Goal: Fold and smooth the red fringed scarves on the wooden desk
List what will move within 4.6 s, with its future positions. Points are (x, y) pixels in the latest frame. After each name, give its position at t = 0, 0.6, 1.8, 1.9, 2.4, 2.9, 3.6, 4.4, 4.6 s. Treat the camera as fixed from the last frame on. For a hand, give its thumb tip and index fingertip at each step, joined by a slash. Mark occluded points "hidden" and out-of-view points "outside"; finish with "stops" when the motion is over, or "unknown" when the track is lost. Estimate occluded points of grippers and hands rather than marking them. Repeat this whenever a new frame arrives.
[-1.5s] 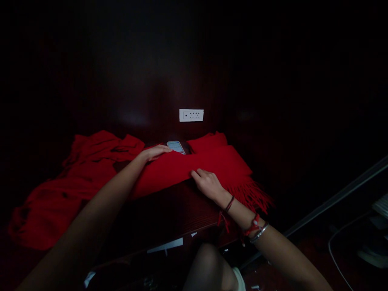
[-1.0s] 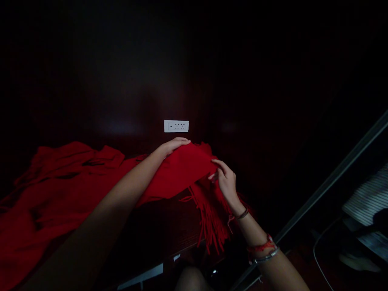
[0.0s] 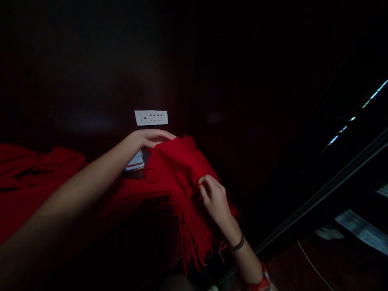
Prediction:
long red fringed scarf: (149, 184) (140, 185) (119, 186) (119, 187) (143, 186) (100, 193) (85, 205) (91, 225) (93, 212)
left hand: (174, 141)/(179, 142) (164, 146)/(173, 141) (201, 148)/(204, 144) (201, 151)/(204, 148) (193, 149)/(194, 141) (128, 202)/(143, 192) (101, 230)/(115, 210) (101, 204)/(123, 196) (92, 210)/(109, 199)
right hand: (203, 186)/(198, 186) (185, 192)/(172, 174) (221, 180)/(214, 166) (222, 180)/(214, 168) (219, 181)/(212, 170) (209, 176)/(203, 172) (208, 186)/(204, 183) (209, 188)/(207, 186) (209, 187)/(208, 186)

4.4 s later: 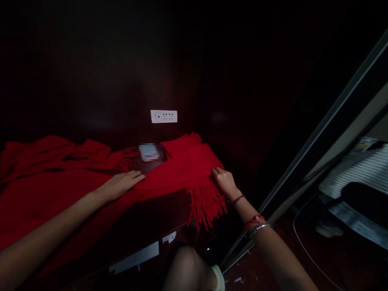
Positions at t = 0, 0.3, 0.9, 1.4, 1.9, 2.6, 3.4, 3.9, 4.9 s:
long red fringed scarf: (124, 196) (127, 185) (121, 195) (120, 187) (130, 190) (132, 190) (132, 191) (132, 183) (138, 183)
left hand: (130, 182)/(145, 178) (126, 183)/(137, 178) (149, 204)/(159, 191) (148, 186)/(159, 181) (185, 176)/(193, 166) (186, 169)/(194, 163) (185, 182)/(196, 176) (184, 154)/(184, 153) (171, 156)/(169, 152)
right hand: (215, 174)/(213, 173) (214, 173)/(213, 173) (214, 174)/(210, 171) (213, 172)/(211, 172) (212, 163)/(211, 163) (217, 167)/(213, 163) (221, 172)/(216, 168) (201, 152)/(200, 146) (192, 159)/(197, 147)

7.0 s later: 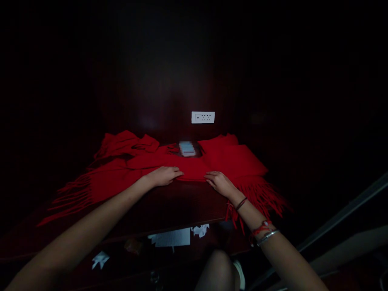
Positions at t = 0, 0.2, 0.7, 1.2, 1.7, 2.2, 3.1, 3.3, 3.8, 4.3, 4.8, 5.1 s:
left hand: (172, 177)/(182, 175) (175, 172)/(184, 172) (178, 170)/(179, 170) (180, 172)/(181, 169) (203, 173)/(204, 171) (203, 172)/(202, 170) (215, 171)/(217, 170) (218, 172)/(218, 171) (220, 174)/(221, 174) (224, 182)/(227, 179) (229, 170)/(230, 162) (225, 162)/(231, 155)
right hand: (207, 180)/(203, 177) (207, 180)/(203, 176) (212, 180)/(210, 171) (217, 172)/(213, 170) (221, 175)/(219, 164) (228, 175)/(224, 168) (236, 173)/(235, 159) (238, 172)/(237, 158) (237, 172)/(234, 171) (242, 176)/(239, 178) stops

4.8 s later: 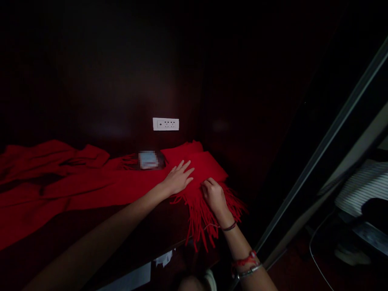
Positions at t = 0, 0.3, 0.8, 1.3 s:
left hand: (192, 180)/(194, 170) (190, 171)/(195, 163) (196, 173)/(200, 164) (160, 182)/(161, 169)

